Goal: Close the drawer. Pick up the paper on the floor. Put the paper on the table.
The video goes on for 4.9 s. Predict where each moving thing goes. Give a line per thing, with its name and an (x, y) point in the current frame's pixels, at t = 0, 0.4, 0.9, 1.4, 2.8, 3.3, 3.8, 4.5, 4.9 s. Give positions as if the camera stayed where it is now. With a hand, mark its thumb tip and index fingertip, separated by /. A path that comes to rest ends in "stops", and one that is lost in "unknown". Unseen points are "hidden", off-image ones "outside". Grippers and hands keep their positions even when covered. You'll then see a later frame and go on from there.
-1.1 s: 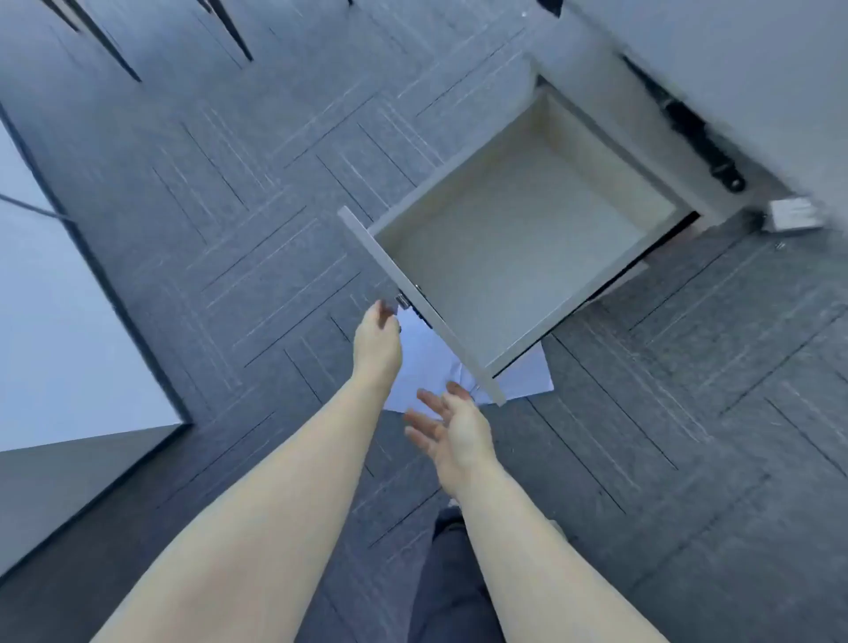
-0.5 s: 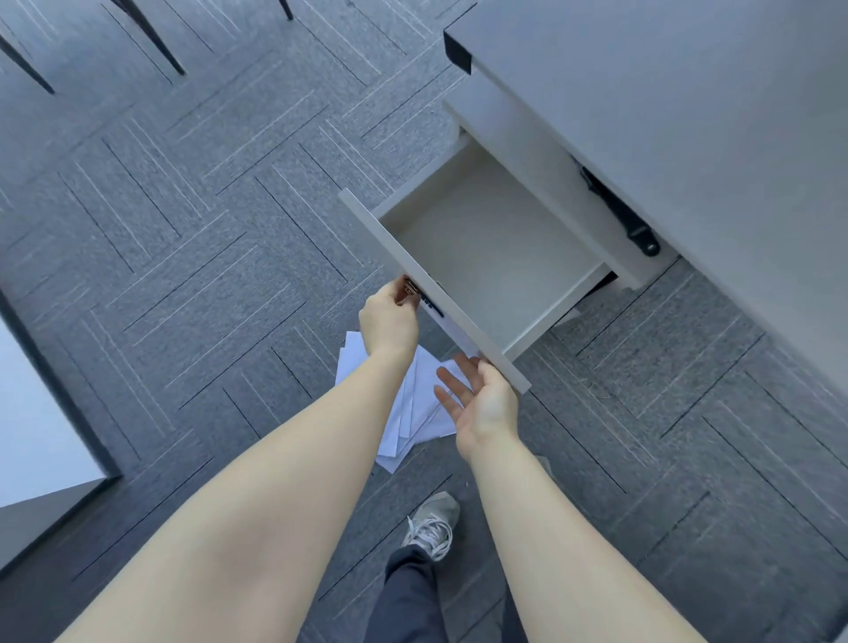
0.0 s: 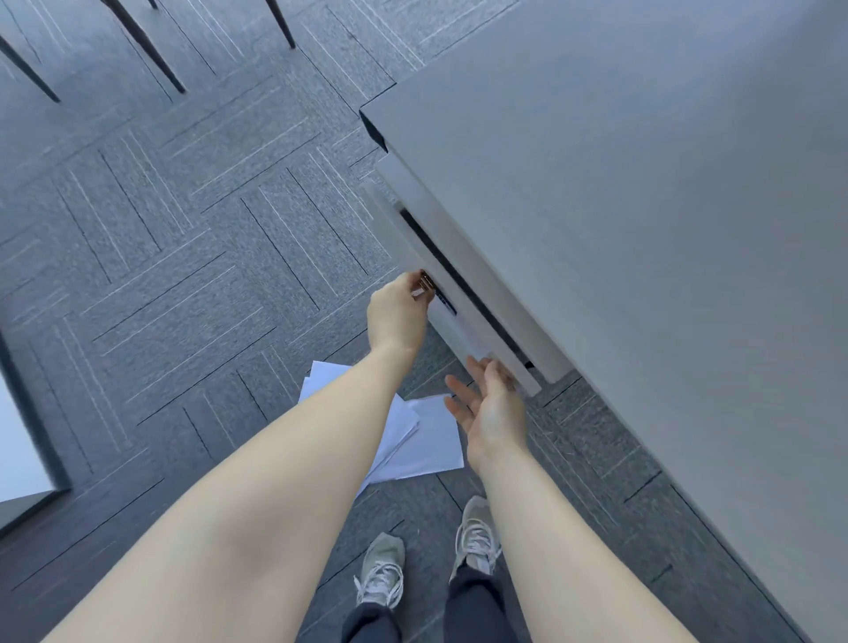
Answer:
grey cabinet drawer with lock: (448, 294) (466, 300) (466, 297) (466, 297) (466, 297) (466, 297) (466, 297) hidden hidden
stack of white paper sheets: (396, 427) (396, 427) (396, 427) (396, 427) (406, 439) (323, 377) outside outside outside
left hand: (429, 291)/(427, 277) (440, 275)/(437, 275) (405, 317)/(406, 329) (301, 441)/(290, 437) (387, 421)/(377, 408) (309, 420)/(309, 408) outside outside outside
right hand: (494, 361)/(480, 356) (511, 352)/(497, 345) (446, 369)/(439, 364) (375, 457)/(377, 459) (412, 452)/(426, 463) (340, 410)/(336, 404) unknown

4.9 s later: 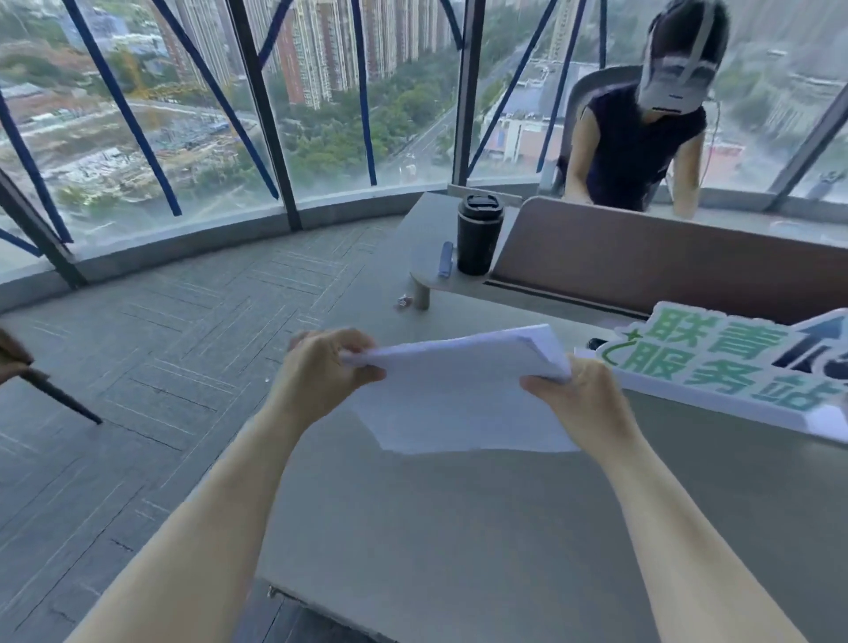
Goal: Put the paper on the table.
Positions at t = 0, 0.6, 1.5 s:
stack of white paper sheets: (457, 394) (459, 433) (364, 373)
left hand: (378, 374)/(371, 357) (400, 433)/(393, 406) (310, 360)/(309, 354)
right hand: (530, 383)/(558, 401) (521, 471)/(518, 459) (411, 390)/(409, 390)

